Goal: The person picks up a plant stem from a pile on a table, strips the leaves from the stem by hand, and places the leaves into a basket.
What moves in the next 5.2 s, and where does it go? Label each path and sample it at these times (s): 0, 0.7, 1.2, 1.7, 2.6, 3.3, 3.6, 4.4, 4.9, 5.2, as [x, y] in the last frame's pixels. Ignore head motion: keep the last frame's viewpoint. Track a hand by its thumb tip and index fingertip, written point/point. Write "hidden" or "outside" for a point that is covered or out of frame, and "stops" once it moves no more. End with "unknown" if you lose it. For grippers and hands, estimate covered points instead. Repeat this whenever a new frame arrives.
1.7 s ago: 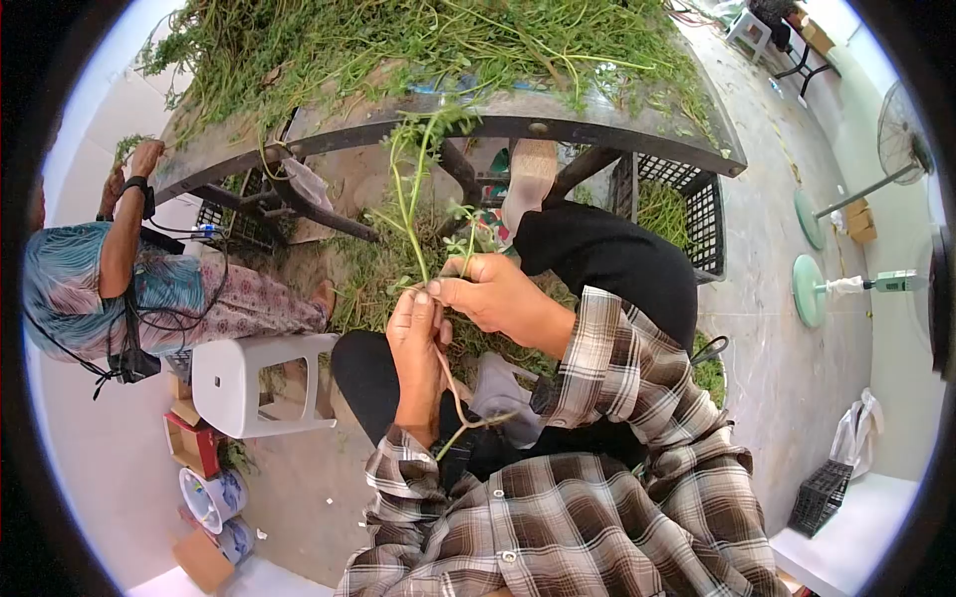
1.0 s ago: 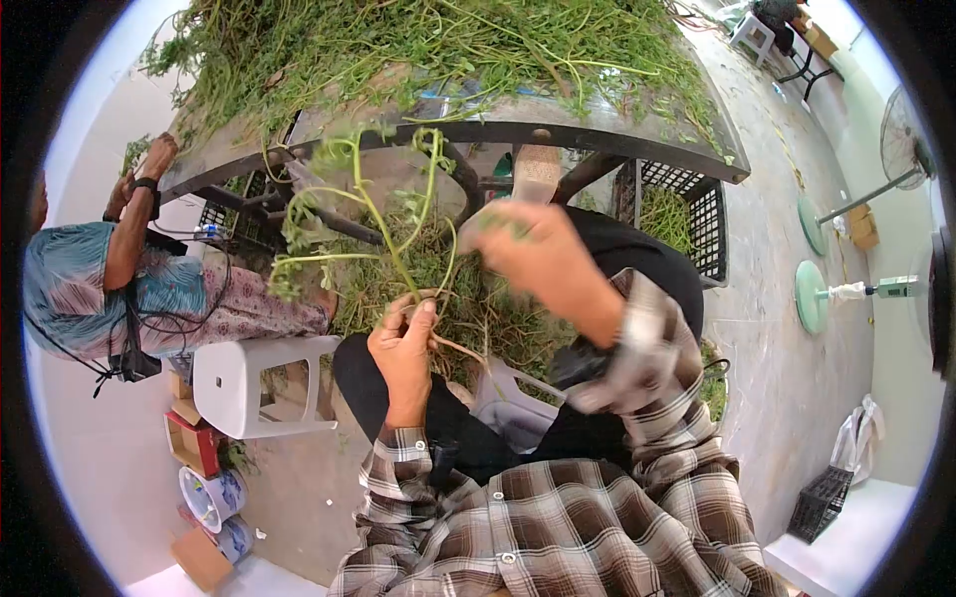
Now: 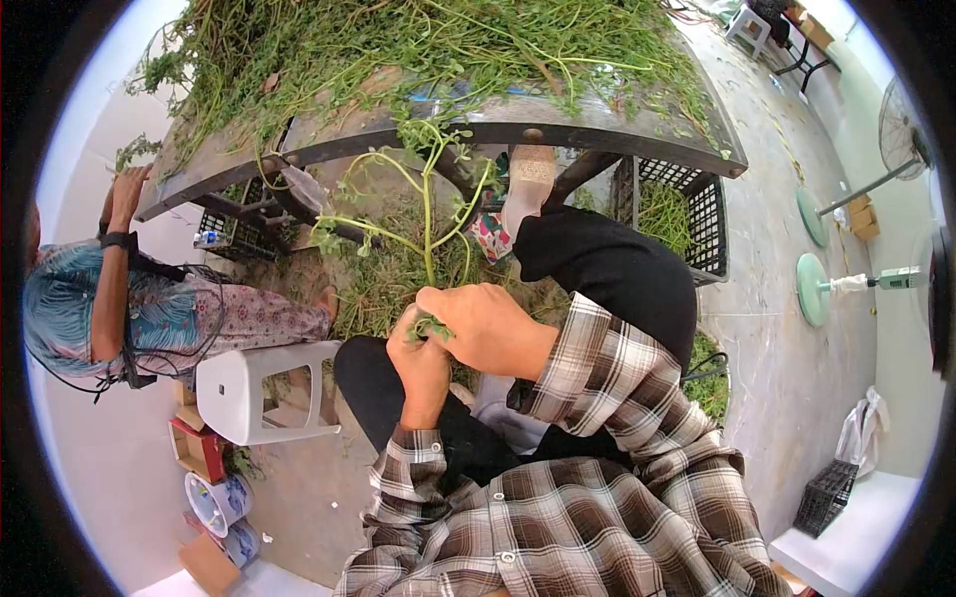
branched green plant stem: [429, 269] [431, 280] [401, 304] [429, 288] [427, 263] [432, 274] [437, 264] [429, 274] [459, 291] [478, 281]
bunch of green leaves: [430, 328] [456, 259] [435, 277] [570, 174] [459, 283] [440, 314] [479, 250] [468, 260] [495, 185] [566, 142]
left hand: [443, 316]/[441, 306] [457, 312]/[457, 310] [435, 302]/[445, 297] [451, 290]/[459, 312] [450, 293]/[454, 313] [452, 308]/[452, 307] [457, 278]/[460, 279] [446, 286]/[458, 288] [470, 311]/[472, 325] [479, 309]/[479, 319]
right hand: [432, 331]/[433, 310] [442, 271]/[449, 266] [434, 295]/[448, 304] [536, 171]/[537, 195] [446, 295]/[428, 271] [430, 330]/[428, 311] [445, 277]/[460, 268] [450, 269]/[444, 254] [475, 212]/[483, 219] [562, 148]/[549, 158]

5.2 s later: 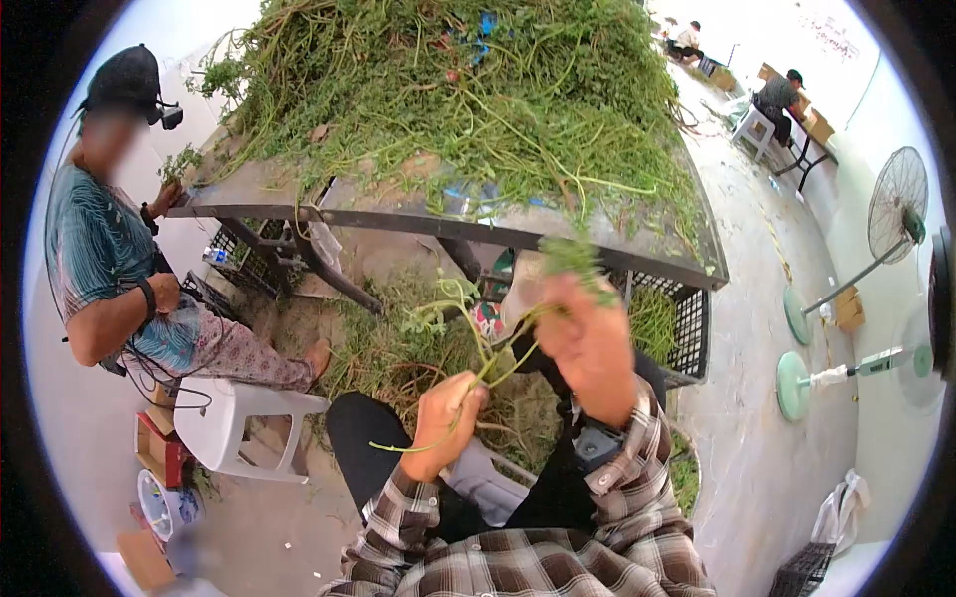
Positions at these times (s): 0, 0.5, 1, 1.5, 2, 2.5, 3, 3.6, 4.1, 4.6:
branched green plant stem: [485, 366] [456, 368] [451, 381] [434, 371] [400, 367] [400, 368] [428, 357] [395, 361] [404, 360] [397, 350]
bunch of green leaves: [574, 266] [481, 315] [470, 319] [758, 338] hidden hidden hidden hidden hidden hidden
left hand: [479, 389]/[476, 397] [458, 387]/[456, 400] [452, 389]/[448, 399] [433, 379]/[434, 400] [401, 364]/[410, 379] [394, 366]/[406, 382] [414, 378]/[408, 357] [414, 380]/[431, 382] [423, 387]/[439, 396] [422, 380]/[438, 389]
right hand: [570, 271]/[559, 277] [465, 330]/[468, 320] [460, 358]/[457, 336] [747, 347]/[745, 347] [685, 488]/[695, 479] [524, 425]/[516, 404] [454, 411]/[460, 413] [449, 422]/[458, 420] [458, 411]/[461, 408] [446, 417]/[449, 414]

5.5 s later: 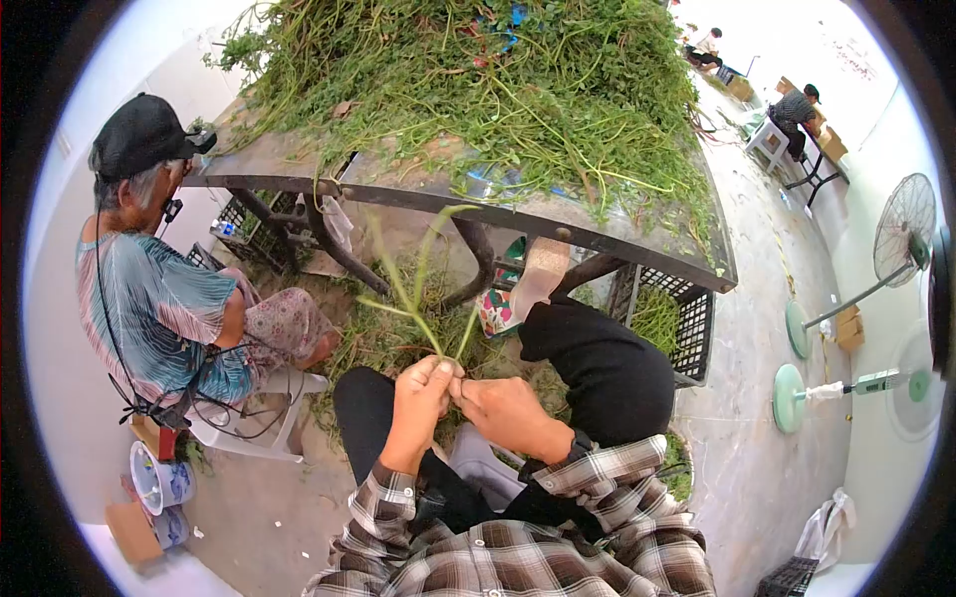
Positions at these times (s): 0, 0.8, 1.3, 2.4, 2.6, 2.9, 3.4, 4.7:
branched green plant stem: [423, 325] [425, 339] [455, 349] [418, 329] [465, 345] [470, 357] [420, 368] [448, 379]
left hand: [448, 365]/[461, 373] [434, 363]/[450, 378] [437, 373]/[442, 397] [428, 357]/[441, 373] [470, 381]/[479, 397] [478, 386]/[487, 377] [406, 349]/[419, 353] [450, 376]/[455, 376]
right hand: [460, 400]/[473, 403] [456, 410]/[459, 410] [458, 439]/[456, 442] [484, 372]/[474, 369] [502, 356]/[496, 339] [490, 368]/[488, 373] [451, 423]/[463, 420] [471, 394]/[469, 390]

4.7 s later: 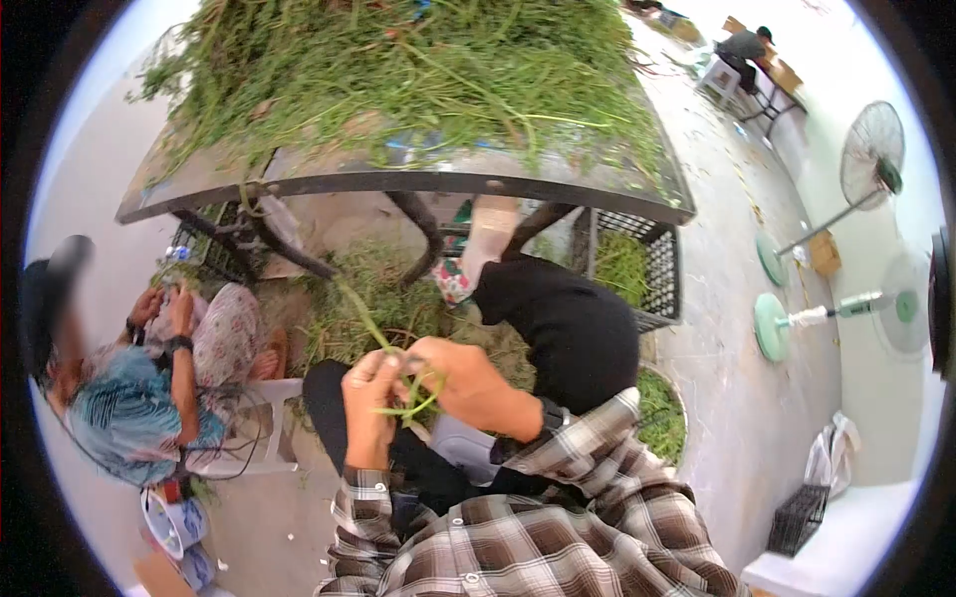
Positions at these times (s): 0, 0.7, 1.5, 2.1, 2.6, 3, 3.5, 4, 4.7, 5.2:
branched green plant stem: [391, 358] [443, 334] hidden hidden hidden hidden hidden hidden hidden hidden
thick curved yellow-green plant stem: hidden hidden hidden hidden [525, 66] [605, 46] outside outside [425, 223] [361, 389]
small tuft of green leaves: hidden hidden hidden hidden hidden hidden hidden hidden [380, 109] [323, 354]
left hand: [395, 354]/[402, 353] [424, 367]/[424, 350] [402, 371]/[407, 354] [385, 385]/[391, 372] [385, 385]/[392, 375] [387, 386]/[394, 376] [395, 386]/[404, 378] [401, 387]/[406, 377] [388, 388]/[405, 380] [391, 387]/[415, 391]
right hand: [414, 370]/[412, 365] [445, 351]/[439, 333] [721, 233]/[718, 219] [504, 132]/[513, 105] [548, 65]/[544, 71] [626, 65]/[625, 67] outside unknown

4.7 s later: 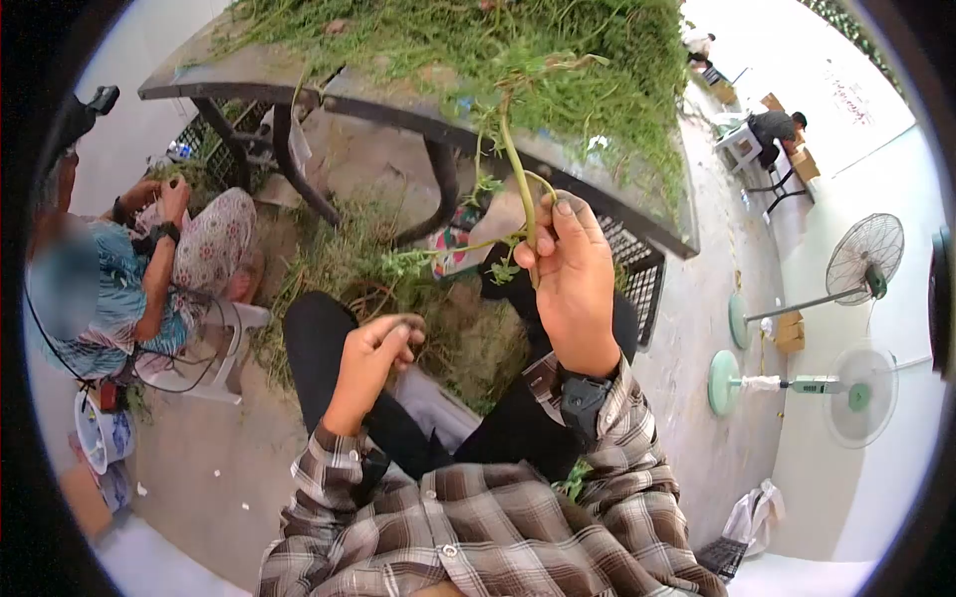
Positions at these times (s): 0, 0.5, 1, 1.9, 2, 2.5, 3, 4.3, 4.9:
thick curved yellow-green plant stem: [520, 176] [372, 322] [362, 319] [430, 333] [432, 335] [461, 338] [379, 262] [405, 296] [400, 300]
small tuft of green leaves: [523, 67] [343, 276] [315, 278] [462, 329] [466, 341] [520, 298] [763, 327] hidden hidden
left hand: [403, 326]/[418, 323] [404, 327]/[421, 338] [378, 313]/[394, 315] [427, 353]/[425, 342] [428, 353]/[429, 339] [437, 347]/[421, 349] [384, 306]/[382, 329] [424, 333]/[426, 358] [435, 368]/[420, 390]
right hand: [568, 205]/[553, 200] [423, 337]/[419, 329] [441, 337]/[442, 310] [431, 354]/[420, 337] [431, 362]/[422, 345] [532, 320]/[529, 321] [751, 336]/[736, 358] [449, 367]/[462, 361] [456, 400]/[471, 393]

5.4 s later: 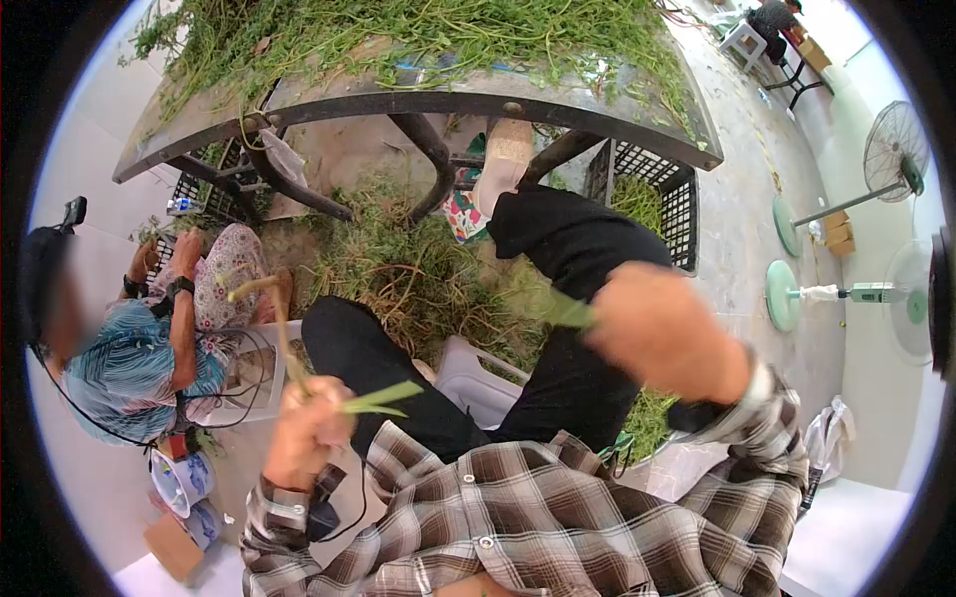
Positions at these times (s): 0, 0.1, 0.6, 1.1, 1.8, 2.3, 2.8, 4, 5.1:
thick curved yellow-green plant stem: [290, 351] [239, 342] [335, 300] [399, 273] [391, 245] [424, 251] [468, 267] [506, 307] [395, 251]
left hand: [332, 384]/[332, 410] [265, 367]/[273, 389] [384, 343]/[403, 342] [454, 329]/[483, 353] [435, 305]/[431, 349] [474, 322]/[481, 351] [469, 334]/[488, 350] [457, 313]/[458, 343] [400, 276]/[417, 300]
right hand: [608, 343]/[612, 332] [746, 235]/[734, 254] [736, 320]/[724, 343] [495, 367]/[505, 398] [747, 331]/[741, 338] [564, 334]/[553, 303] [476, 314]/[470, 314] [469, 347]/[481, 343] [443, 375]/[461, 375]

